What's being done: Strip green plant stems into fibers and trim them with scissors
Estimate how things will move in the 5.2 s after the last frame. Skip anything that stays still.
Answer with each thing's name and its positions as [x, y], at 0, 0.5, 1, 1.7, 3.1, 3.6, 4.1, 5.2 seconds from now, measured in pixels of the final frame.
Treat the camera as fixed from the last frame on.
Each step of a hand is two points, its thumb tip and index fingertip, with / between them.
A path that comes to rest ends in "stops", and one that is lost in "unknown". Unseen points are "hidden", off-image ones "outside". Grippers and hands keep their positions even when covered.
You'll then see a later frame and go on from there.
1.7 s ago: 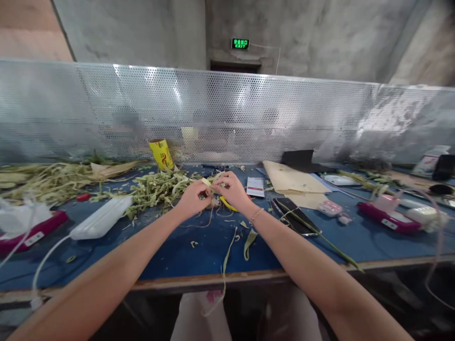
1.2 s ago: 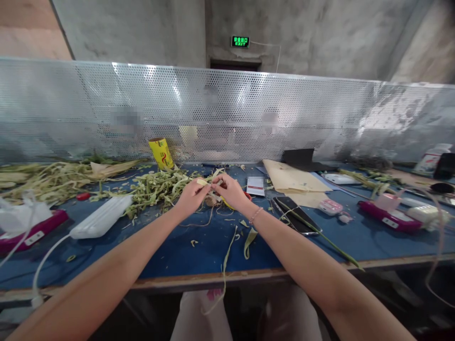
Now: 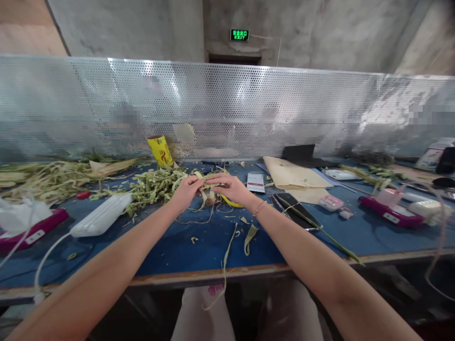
pale green plant strip: [204, 185] [208, 183] [209, 185] [211, 183] [214, 182] [214, 184] [214, 184] [211, 181]
left hand: [207, 180]/[200, 188] [208, 184]/[199, 193] [209, 183]/[203, 192] [213, 189]/[208, 184] [209, 185]/[208, 182] [213, 187]/[211, 183] [213, 186]/[210, 187] [210, 183]/[207, 185]
right hand: [211, 189]/[204, 185] [210, 189]/[213, 191] [206, 189]/[214, 188] [213, 187]/[214, 185] [212, 182]/[221, 185] [211, 184]/[221, 185] [209, 184]/[215, 185] [214, 179]/[213, 184]

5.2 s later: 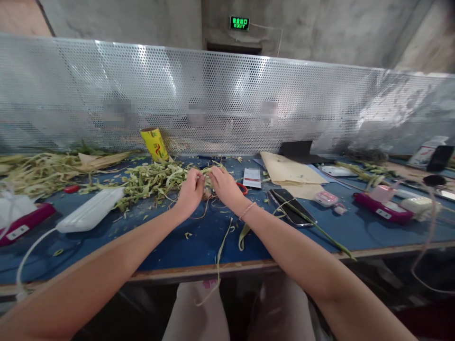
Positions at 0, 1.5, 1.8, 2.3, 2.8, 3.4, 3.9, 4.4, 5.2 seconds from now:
left hand: [205, 178]/[202, 181] [197, 171]/[194, 174] [205, 175]/[201, 177] [203, 176]/[200, 186] [198, 173]/[196, 181] [192, 167]/[193, 177] [190, 165]/[190, 176] [193, 167]/[192, 176] [190, 165]/[188, 175]
right hand: [209, 175]/[207, 179] [211, 171]/[217, 180] [209, 174]/[216, 182] [208, 177]/[206, 182] [206, 175]/[206, 178] [205, 173]/[208, 181] [208, 170]/[211, 178] [208, 170]/[210, 175] [208, 169]/[208, 174]

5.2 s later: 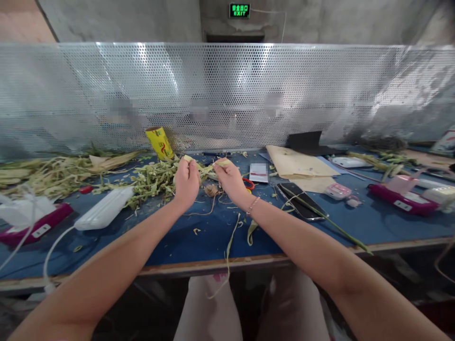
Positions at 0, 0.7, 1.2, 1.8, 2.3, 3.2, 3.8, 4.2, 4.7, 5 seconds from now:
pale green plant strip: [206, 169] [221, 162] [222, 165] [217, 167] [210, 172] [206, 184] [210, 181] [219, 176] [213, 171] [215, 169]
left hand: [195, 162]/[194, 171] [198, 166]/[199, 164] [210, 170]/[213, 165] [214, 173]/[213, 176] [210, 171]/[206, 174] [205, 180]/[209, 183] [210, 183]/[213, 178] [215, 176]/[214, 176] stops
right hand: [213, 164]/[214, 169] [228, 160]/[230, 163] [222, 164]/[226, 167] [218, 168]/[220, 169] [213, 177]/[209, 177] [211, 182]/[204, 186] [211, 175]/[205, 179] [215, 171]/[207, 171] [214, 169]/[216, 176] [211, 170]/[216, 175]

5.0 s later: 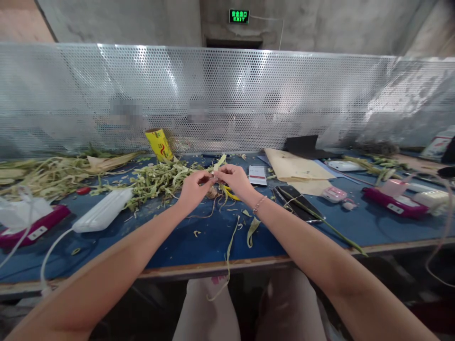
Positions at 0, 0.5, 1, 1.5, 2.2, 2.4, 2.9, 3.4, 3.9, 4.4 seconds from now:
pale green plant strip: [215, 171] [215, 171] [213, 171] [210, 175] [212, 178] [213, 175] [209, 174] [209, 173] [211, 179] [208, 184]
right hand: [212, 173]/[217, 177] [220, 173]/[219, 173] [213, 182]/[207, 167] [216, 173]/[205, 171] [214, 177]/[219, 177] [212, 177]/[219, 176] [210, 179]/[220, 178] [211, 176]/[212, 172] [207, 181]/[213, 177] [208, 181]/[211, 181]

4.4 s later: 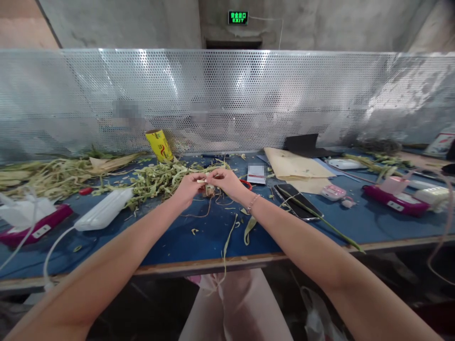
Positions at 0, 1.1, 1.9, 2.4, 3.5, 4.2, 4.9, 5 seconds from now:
pale green plant strip: [206, 183] [212, 179] [214, 178] [214, 177] [212, 173] [210, 174] [204, 178] [204, 177]
left hand: [212, 182]/[210, 179] [208, 182]/[209, 176] [214, 181]/[212, 175] [211, 182]/[211, 176] [210, 174]/[206, 172] [208, 172]/[205, 172] [202, 170]/[198, 174] [202, 170]/[198, 174]
right hand: [205, 180]/[209, 180] [213, 177]/[209, 179] [216, 178]/[219, 180] [217, 177]/[220, 177] [217, 168]/[215, 171] [215, 169]/[216, 173] [205, 178]/[204, 180] [206, 176]/[206, 179]

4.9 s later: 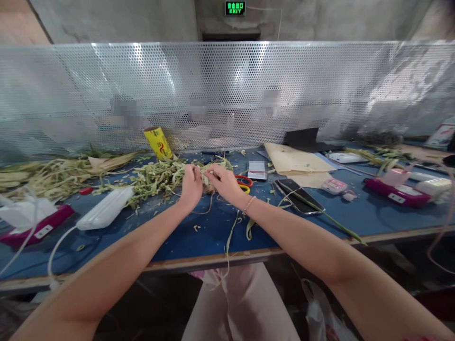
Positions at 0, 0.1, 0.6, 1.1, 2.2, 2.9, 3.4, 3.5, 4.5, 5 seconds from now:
pale green plant strip: [204, 175] [205, 174] [208, 169] [208, 168] [210, 167] [207, 171] [201, 171] [202, 170] [203, 170] [208, 171]
left hand: [202, 167]/[198, 171] [202, 167]/[198, 171] [204, 166]/[199, 171] [200, 163]/[196, 168] [213, 174]/[203, 169] [208, 170]/[202, 175] [199, 163]/[194, 170] [197, 162]/[193, 169] [197, 162]/[193, 167] [205, 174]/[204, 173]
right hand: [205, 174]/[204, 177] [206, 173]/[206, 176] [216, 160]/[218, 164] [214, 162]/[217, 165] [212, 166]/[215, 171] [207, 172]/[212, 175] [204, 172]/[208, 178] [204, 173]/[207, 178] [208, 165]/[210, 172] [214, 174]/[211, 177]

